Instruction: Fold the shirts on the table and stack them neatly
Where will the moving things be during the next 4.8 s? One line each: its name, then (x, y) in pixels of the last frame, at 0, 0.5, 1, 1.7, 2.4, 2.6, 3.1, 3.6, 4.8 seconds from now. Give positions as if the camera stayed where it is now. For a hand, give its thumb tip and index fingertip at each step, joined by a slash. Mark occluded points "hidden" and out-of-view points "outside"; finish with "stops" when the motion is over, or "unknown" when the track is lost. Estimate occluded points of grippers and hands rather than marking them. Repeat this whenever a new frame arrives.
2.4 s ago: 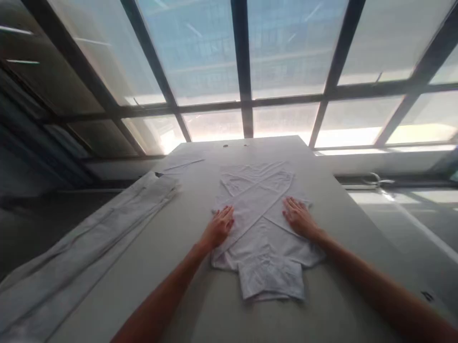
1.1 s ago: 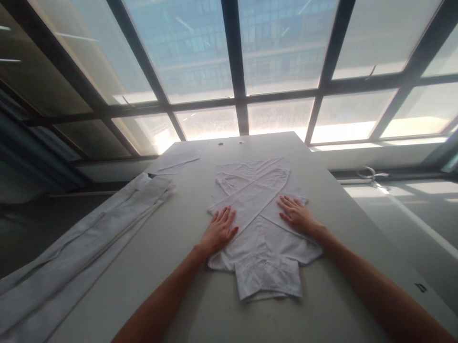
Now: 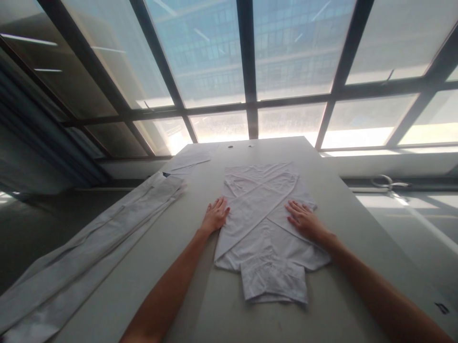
left hand: (229, 208)/(228, 200) (237, 214)/(236, 202) (244, 222)/(245, 209) (245, 248)/(250, 229) (266, 266)/(274, 244) (264, 267)/(273, 245) unknown

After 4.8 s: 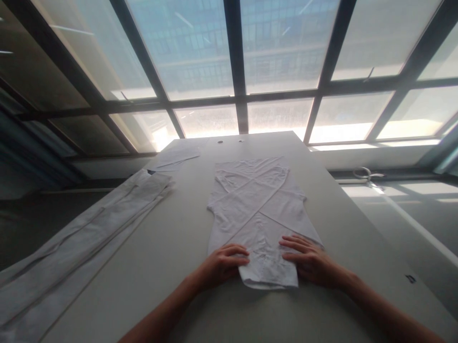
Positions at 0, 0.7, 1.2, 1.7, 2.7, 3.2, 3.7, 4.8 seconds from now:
left hand: (243, 270)/(251, 266) (242, 239)/(235, 253) (238, 235)/(240, 229) (267, 253)/(272, 234) (241, 255)/(240, 233) (257, 236)/(268, 225) (260, 247)/(268, 232) (260, 246)/(268, 231)
right hand: (294, 268)/(281, 261) (284, 236)/(285, 237) (288, 239)/(284, 234) (266, 256)/(259, 234) (284, 249)/(278, 230) (275, 271)/(262, 247) (296, 232)/(289, 221) (290, 236)/(282, 223)

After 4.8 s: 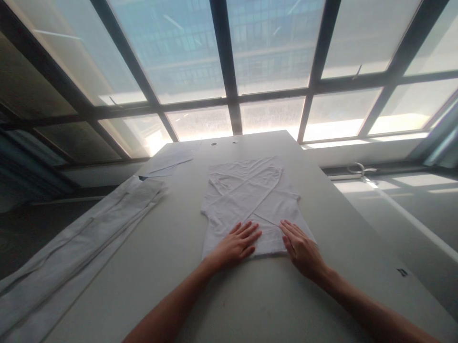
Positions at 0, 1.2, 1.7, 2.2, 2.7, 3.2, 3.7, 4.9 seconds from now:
white long-sleeved high-neck shirt: (250, 206) (251, 204) (260, 208) (259, 211) (256, 210) (256, 205) (249, 197) (248, 197)
left hand: (255, 249)/(263, 233) (254, 249)/(263, 233) (281, 254)/(284, 233) (210, 185)/(211, 181) (204, 178)/(201, 173) (195, 185)/(196, 182) (177, 223)/(181, 217) (175, 230)/(182, 225)
right hand: (284, 237)/(276, 224) (288, 236)/(279, 232) (284, 244)/(272, 228) (280, 257)/(269, 248) (284, 263)/(272, 252) (301, 238)/(288, 236) (308, 200)/(297, 198) (311, 231)/(294, 223)

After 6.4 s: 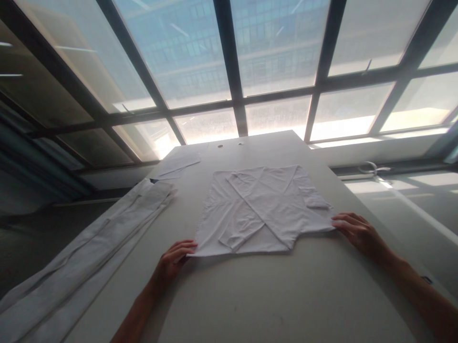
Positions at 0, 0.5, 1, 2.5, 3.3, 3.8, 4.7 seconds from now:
white long-sleeved high-neck shirt: (262, 209) (262, 200) (262, 196) stops
left hand: (192, 255)/(194, 255) (192, 223)/(191, 225) (204, 205)/(203, 206) (261, 215)/(259, 203) (258, 213)/(261, 204) (257, 214)/(257, 202) (212, 213)/(212, 203)
right hand: (338, 227)/(332, 227) (332, 206)/(329, 206) (316, 193)/(315, 194) (322, 194)/(319, 190) (278, 210)/(276, 197) (308, 202)/(306, 191) (310, 199)/(308, 189)

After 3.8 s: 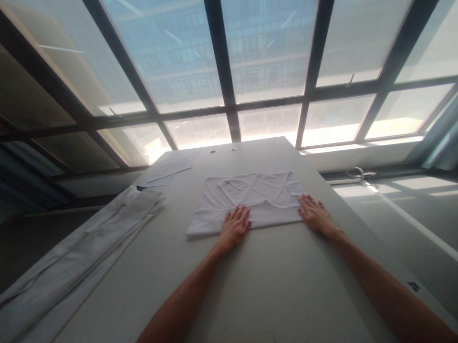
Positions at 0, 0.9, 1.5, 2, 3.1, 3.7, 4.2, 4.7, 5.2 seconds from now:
white long-sleeved high-neck shirt: (254, 201) (254, 201) (253, 203) (253, 203) (260, 227) stops
left hand: (250, 222)/(250, 209) (203, 222)/(204, 211) (219, 234)/(226, 229) (215, 233)/(221, 232) (255, 249)/(259, 231) (222, 250)/(220, 231) (195, 245)/(193, 232) (207, 200)/(207, 193) (212, 193)/(210, 194)
right hand: (301, 209)/(299, 197) (303, 206)/(301, 195) (281, 227)/(277, 228) (290, 221)/(286, 225) (270, 243)/(267, 224) unknown

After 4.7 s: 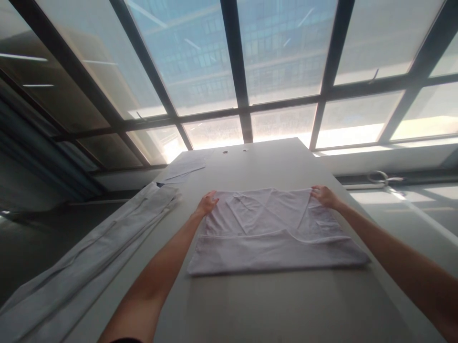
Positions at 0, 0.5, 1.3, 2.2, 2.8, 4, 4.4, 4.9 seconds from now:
white long-sleeved high-neck shirt: (268, 228) (267, 230) (268, 237) stops
left hand: (218, 199)/(218, 192) (222, 192)/(221, 192) (207, 220)/(206, 221) (210, 232)/(213, 233) (261, 219)/(261, 207) (260, 218)/(258, 207) (216, 219)/(213, 210) (227, 216)/(226, 206)
right hand: (311, 193)/(309, 189) (303, 192)/(302, 192) (320, 210)/(317, 211) (323, 220)/(315, 218) (276, 212)/(275, 202) (296, 206)/(295, 199) (294, 213)/(294, 203) (295, 212)/(294, 203)

